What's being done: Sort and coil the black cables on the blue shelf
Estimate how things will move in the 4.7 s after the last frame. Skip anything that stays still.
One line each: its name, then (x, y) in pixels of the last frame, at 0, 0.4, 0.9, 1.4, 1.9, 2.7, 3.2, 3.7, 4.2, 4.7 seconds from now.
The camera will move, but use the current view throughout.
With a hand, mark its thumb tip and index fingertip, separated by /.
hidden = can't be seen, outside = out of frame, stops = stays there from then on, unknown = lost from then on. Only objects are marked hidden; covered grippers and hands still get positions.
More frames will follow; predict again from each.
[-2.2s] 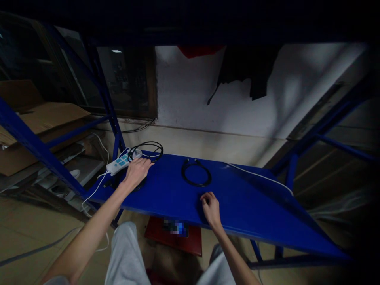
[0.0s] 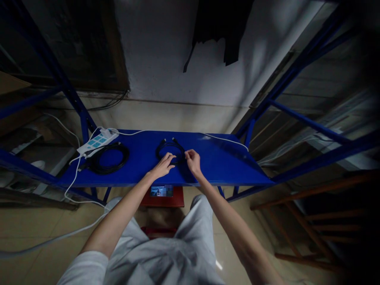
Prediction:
left hand: (174, 166)/(176, 160) (169, 163)/(170, 164) (170, 163)/(169, 164) (168, 163)/(169, 165) (169, 163)/(169, 165) (175, 168)/(171, 165) stops
right hand: (186, 152)/(186, 154) (175, 157)/(175, 158) (175, 161)/(174, 162) (177, 170)/(174, 164) (174, 166)/(174, 165) (172, 165)/(172, 164) (173, 163)/(173, 164) stops

